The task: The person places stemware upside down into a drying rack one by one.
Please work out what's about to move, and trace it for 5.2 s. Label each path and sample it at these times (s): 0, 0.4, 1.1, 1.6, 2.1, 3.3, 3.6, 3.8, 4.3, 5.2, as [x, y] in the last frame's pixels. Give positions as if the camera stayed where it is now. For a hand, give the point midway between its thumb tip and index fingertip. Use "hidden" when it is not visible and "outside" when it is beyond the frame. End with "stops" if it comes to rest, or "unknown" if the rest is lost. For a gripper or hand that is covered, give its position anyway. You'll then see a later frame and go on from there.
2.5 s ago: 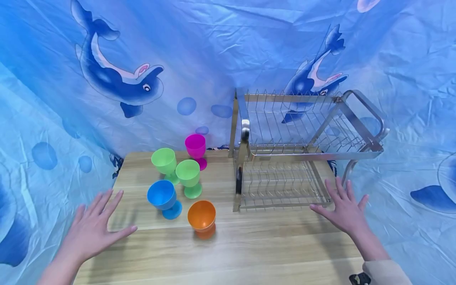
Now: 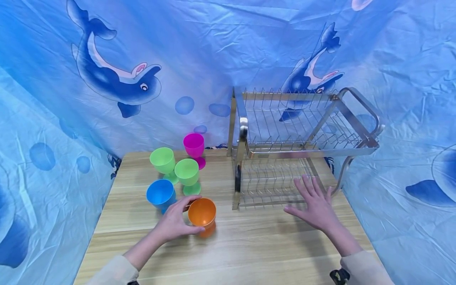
orange plastic goblet: [202, 216] [203, 213] [208, 209] [211, 206] [212, 203] [209, 200] [210, 199] [210, 200] [215, 202] [211, 201]
left hand: [198, 214] [198, 210] [198, 205] [201, 203] [200, 200] [196, 196] [196, 196] [195, 196] [199, 207] [196, 206]
right hand: [288, 195] [277, 198] [237, 211] [225, 213] [218, 210] [219, 210] [220, 210] [222, 210] [228, 206] [224, 201]

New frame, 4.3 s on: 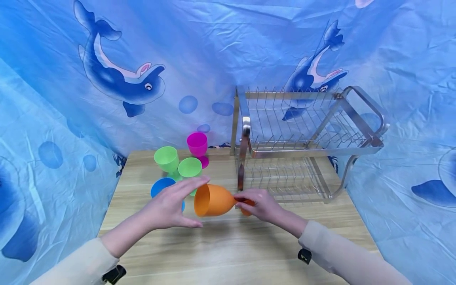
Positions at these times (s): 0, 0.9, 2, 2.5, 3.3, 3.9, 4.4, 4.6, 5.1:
orange plastic goblet: [217, 200] [213, 199] [208, 201] [211, 202] [211, 200] [211, 201] [211, 201] [212, 199] [214, 198]
left hand: [201, 205] [198, 204] [189, 208] [192, 208] [192, 206] [194, 207] [195, 206] [195, 205] [188, 202]
right hand: [230, 204] [226, 199] [221, 211] [216, 201] [212, 196] [213, 198] [213, 197] [214, 195] [216, 193]

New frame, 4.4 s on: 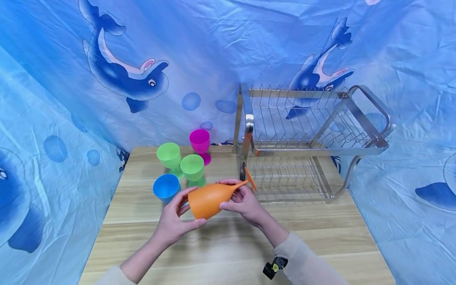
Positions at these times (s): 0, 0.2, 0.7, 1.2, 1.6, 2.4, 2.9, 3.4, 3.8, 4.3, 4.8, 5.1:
orange plastic goblet: [213, 199] [214, 197] [216, 196] [234, 188] [269, 170] [333, 104] [350, 94] [350, 98] [347, 103] [342, 103] stops
left hand: [196, 204] [197, 202] [190, 199] [186, 174] [210, 150] [244, 125] [244, 128] stops
right hand: [215, 194] [216, 193] [218, 191] [235, 185] [272, 166] [336, 97] [351, 89] [351, 92] [343, 97] [337, 96] [358, 90] [377, 96]

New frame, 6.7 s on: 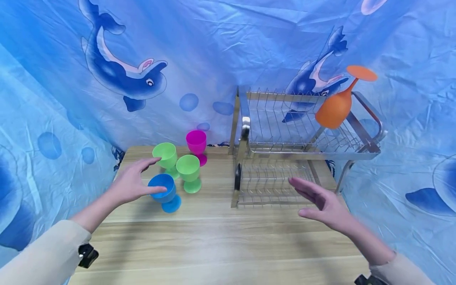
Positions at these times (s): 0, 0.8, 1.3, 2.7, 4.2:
blue plastic goblet: [165, 192] [165, 192] [160, 187] [186, 189] [200, 186]
left hand: [157, 174] [156, 186] [157, 188] [178, 183] [188, 184]
right hand: [294, 196] [265, 203] [258, 204] [212, 195] [213, 193]

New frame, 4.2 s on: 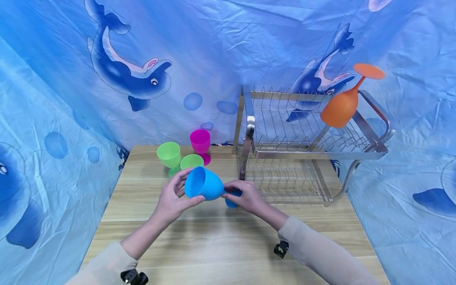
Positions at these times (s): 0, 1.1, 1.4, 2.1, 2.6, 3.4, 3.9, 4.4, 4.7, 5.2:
blue plastic goblet: [207, 185] [208, 197] [207, 200] [201, 199] [192, 187] [193, 188] [196, 189] [197, 190] [197, 190] [201, 192]
left hand: [193, 183] [197, 203] [193, 206] [183, 205] [172, 194] [174, 194] [177, 194] [178, 195] [179, 195] [168, 185]
right hand: [217, 193] [219, 199] [218, 202] [220, 193] [216, 209] [197, 180] [197, 182] [198, 185] [198, 185] [202, 186]

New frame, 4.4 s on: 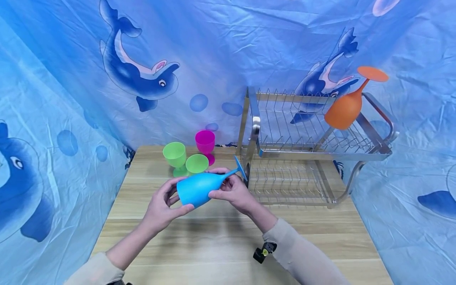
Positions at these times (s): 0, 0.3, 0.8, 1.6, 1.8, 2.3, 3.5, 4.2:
blue plastic goblet: [202, 188] [202, 188] [207, 190] [267, 178] [296, 163] [347, 121] [312, 106] [312, 107]
left hand: [184, 193] [184, 193] [175, 182] [238, 134] [248, 132] stops
right hand: [204, 183] [203, 183] [207, 184] [270, 173] [298, 160] [350, 117] [310, 100] [308, 99]

